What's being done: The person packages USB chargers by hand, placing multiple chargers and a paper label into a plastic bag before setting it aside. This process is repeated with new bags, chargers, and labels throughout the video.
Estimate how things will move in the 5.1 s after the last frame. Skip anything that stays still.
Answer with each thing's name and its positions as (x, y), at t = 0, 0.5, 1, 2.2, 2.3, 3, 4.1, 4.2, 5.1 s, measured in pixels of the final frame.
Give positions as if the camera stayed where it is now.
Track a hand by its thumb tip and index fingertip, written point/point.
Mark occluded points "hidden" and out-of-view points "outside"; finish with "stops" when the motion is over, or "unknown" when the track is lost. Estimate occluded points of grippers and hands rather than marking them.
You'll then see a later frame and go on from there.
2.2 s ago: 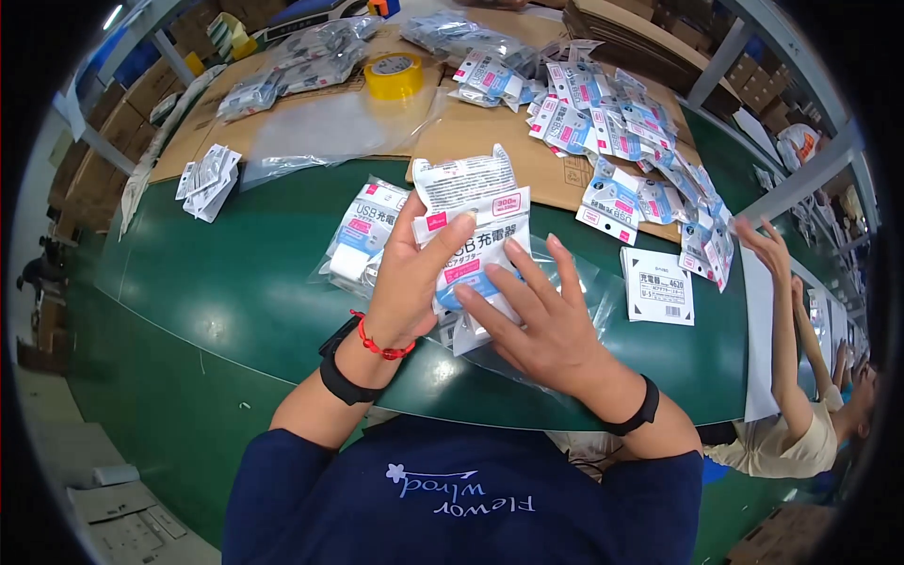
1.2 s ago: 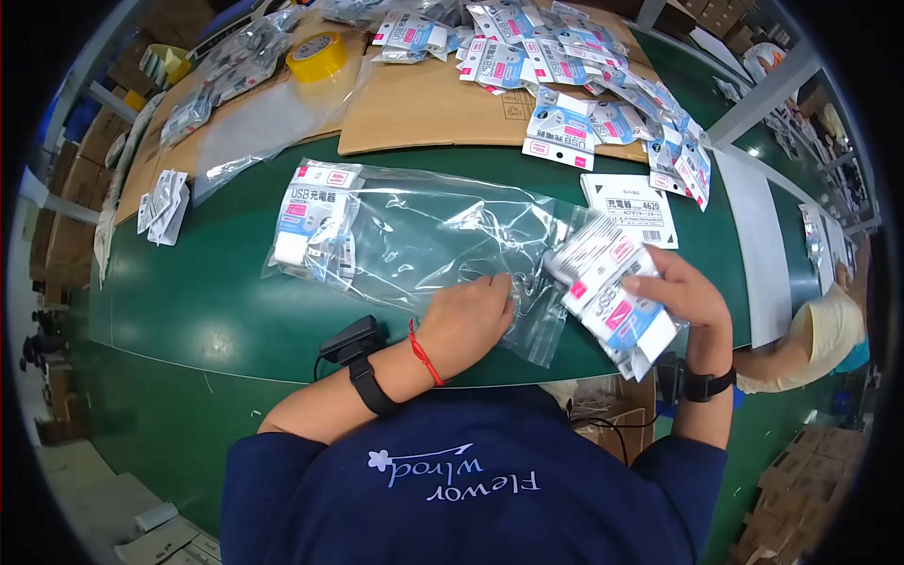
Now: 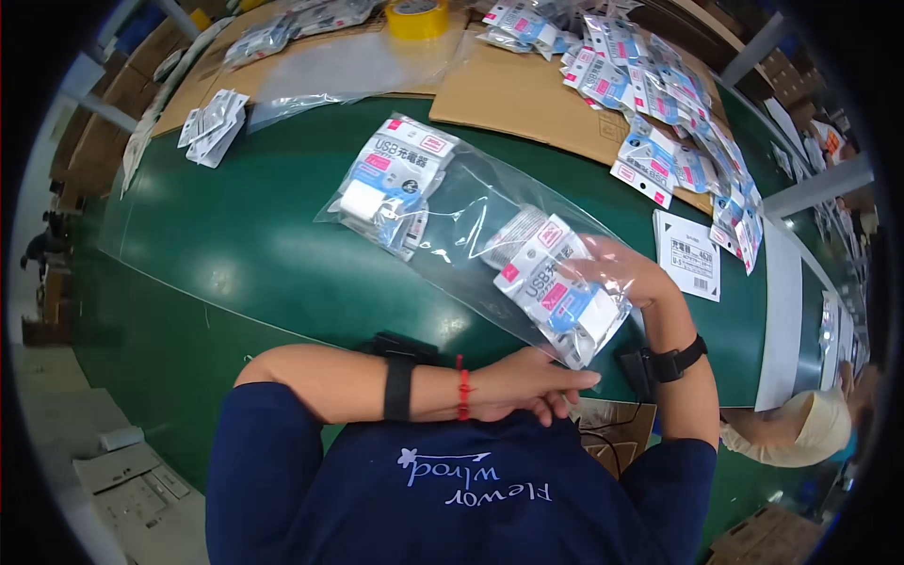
bunch of USB charger packets: (555, 285) (491, 244) (455, 228) hidden hidden hidden (440, 230) stops
clear plastic bag with chargers: (473, 233) (472, 230) (470, 235) (535, 270) (535, 270) (535, 270) (535, 270) (535, 270) (501, 249)
bunch of USB charger packets: hidden hidden hidden (503, 178) (511, 181) (515, 202) (553, 241) (570, 247) (689, 271)
left hand: (589, 374)/(584, 375) (581, 363)/(585, 383) (576, 386)/(573, 410) (504, 189)/(506, 157) (504, 189)/(506, 158) (511, 213)/(522, 194) (540, 247)/(540, 215) (546, 251)/(543, 224) (574, 309)/(567, 292)
right hand: (565, 267)/(553, 257) (529, 236)/(519, 235) (482, 251)/(473, 260) (654, 158)/(668, 149) (648, 163)/(662, 152) (594, 152)/(634, 130) (595, 270)/(581, 190) (578, 269)/(593, 191) (709, 267)/(705, 248)

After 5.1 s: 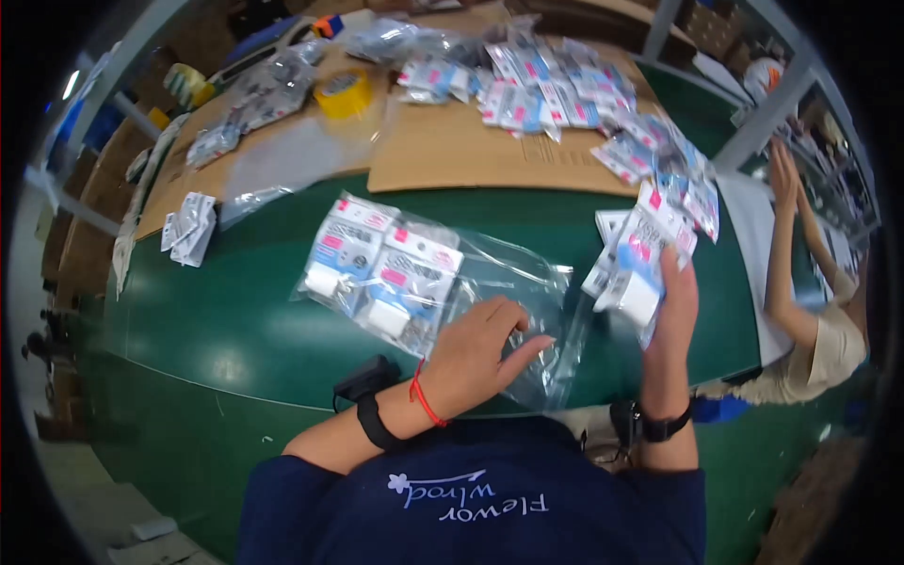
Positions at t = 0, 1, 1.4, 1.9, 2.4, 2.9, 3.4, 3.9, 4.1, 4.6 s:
clear plastic bag with chargers: (441, 297) (425, 298) (419, 291) (426, 282) (450, 295) (454, 299) (459, 306) (455, 314) stops
bunch of USB charger packets: (644, 263) (455, 293) (456, 295) (420, 278) hidden hidden hidden hidden hidden hidden
white paper label: (607, 240) (607, 240) (607, 240) (607, 240) (607, 240) (634, 251) (639, 247) (524, 235) (491, 232) (639, 293)
left hand: (532, 333)/(522, 319) (543, 382)/(551, 365) (542, 390)/(557, 366) (553, 381)/(570, 354) (449, 314)/(435, 250) (456, 307)/(441, 243) (448, 302)/(435, 238) (453, 262)/(474, 221) (414, 246)/(439, 214) (392, 229)/(402, 212)
right hand: (662, 253)/(656, 236) (468, 273)/(458, 255) (476, 295)/(469, 298) (454, 280)/(445, 284) (617, 383)/(587, 367) (618, 258)/(625, 240) (622, 261)/(623, 244) (523, 285)/(510, 244) (583, 235)/(586, 201) (681, 319)/(686, 323)

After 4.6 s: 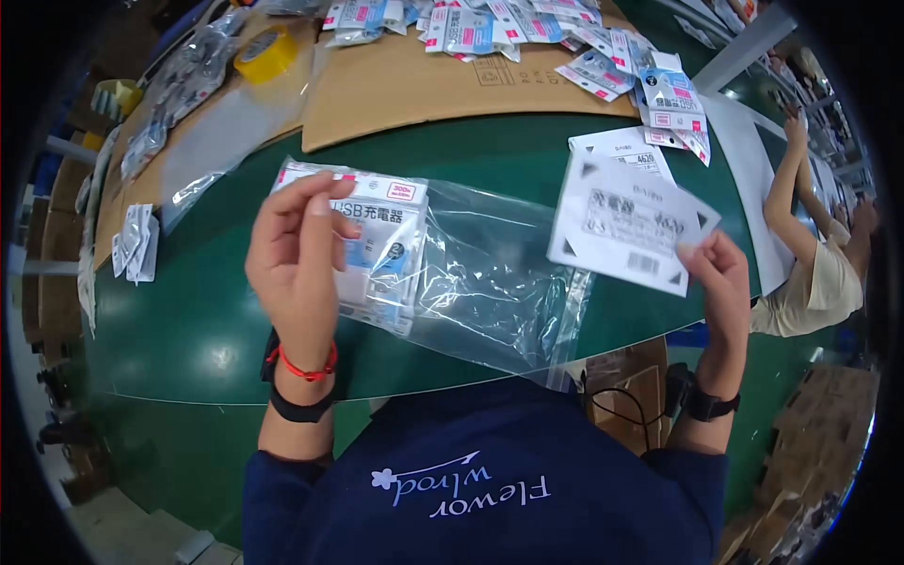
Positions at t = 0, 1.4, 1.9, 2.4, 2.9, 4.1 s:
clear plastic bag with chargers: (431, 268) (428, 242) (431, 232) (422, 249) (415, 256) (406, 250)
white paper label: (631, 226) (369, 219) (359, 211) (355, 213) (347, 213) (322, 215)
left hand: (326, 199)/(334, 174) (252, 218)/(254, 202) (273, 198)/(290, 188) (338, 224)/(320, 175) (355, 240)/(338, 184) (508, 389)/(502, 379)
right hand: (681, 255)/(687, 259) (456, 228)/(448, 227) (426, 228)/(434, 223) (480, 258)/(490, 250) (490, 309)/(494, 299) (526, 391)/(523, 380)

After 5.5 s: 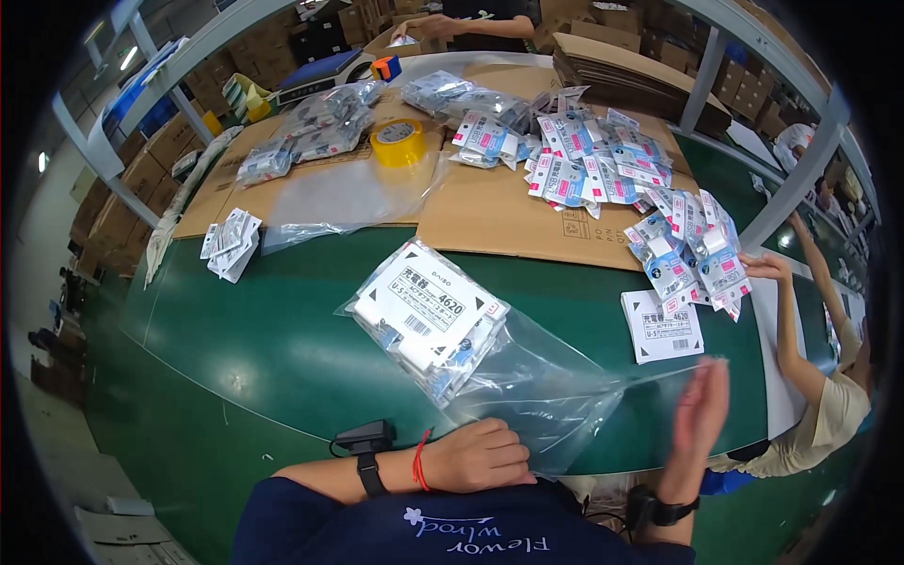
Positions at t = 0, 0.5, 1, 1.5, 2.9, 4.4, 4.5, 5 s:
clear plastic bag with chargers: (477, 356) (484, 352) (474, 360) (476, 354) (435, 318) (435, 299) (435, 299) (424, 303)
white paper label: (428, 301) (428, 306) (421, 313) (419, 296) (431, 300) (445, 283) (445, 283) (434, 286)
thin adhesive backing strip: (661, 374) (719, 497) hidden hidden hidden hidden hidden hidden
left hand: (530, 478)/(521, 466) (533, 487)/(530, 476) (528, 492)/(534, 478) (477, 434)/(481, 420) (388, 352)/(410, 360) (354, 256)/(349, 245) (361, 256)/(358, 248) (362, 249)/(372, 256)
right hand: (719, 371)/(713, 367) (700, 484)/(699, 487) (699, 496)/(702, 494) (748, 356)/(751, 335) (482, 316)/(467, 340) (484, 229)/(486, 212) (459, 232)/(452, 200) (441, 259)/(434, 228)

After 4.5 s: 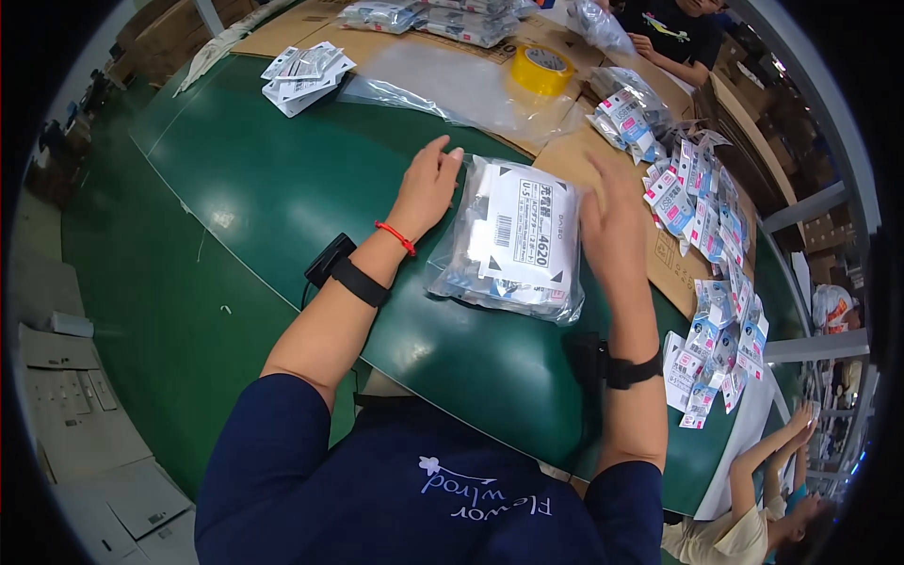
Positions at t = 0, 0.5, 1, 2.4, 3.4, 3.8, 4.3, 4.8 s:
clear plastic bag with chargers: (511, 237) (503, 237) (486, 249) (541, 59) (576, 39) stops
white paper label: (530, 229) (518, 226) hidden (547, 39) hidden hidden hidden hidden
left hand: (456, 154)/(450, 143) (468, 149)/(463, 160) (498, 174)/(524, 195) (528, 30)/(542, 41) (495, 99)/(484, 72) (561, 44)/(530, 4) (547, 53)/(546, 34) (535, 61)/(540, 47)
right hand: (582, 193)/(592, 161) (553, 209)/(561, 174) (638, 246)/(598, 209) (562, 252)/(550, 231) (552, 256)/(544, 230) stops

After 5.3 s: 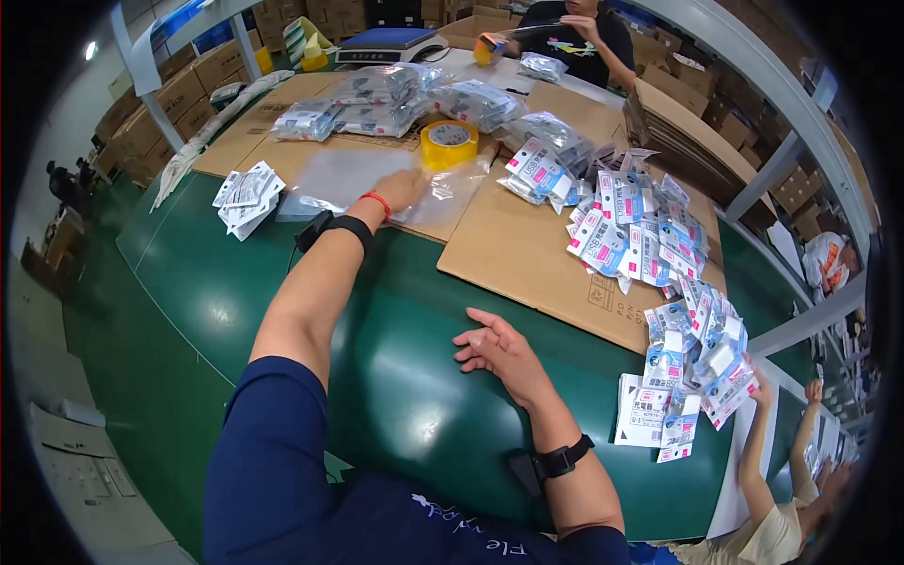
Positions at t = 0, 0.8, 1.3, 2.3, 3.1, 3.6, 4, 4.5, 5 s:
empty clear plastic bag: (384, 191) (404, 171) (394, 311) (463, 359) stops
bunch of USB charger packets: hidden hidden hidden (672, 362) (530, 327) (520, 336) (547, 357) (560, 366) (492, 374)
left hand: (434, 184)/(426, 176) (394, 127)/(402, 131) (450, 318)/(452, 303) (433, 349)/(451, 303) (508, 358)/(519, 337) (502, 344)/(516, 334) (506, 358)/(530, 345) (520, 372)/(536, 343) (486, 326)/(508, 301)

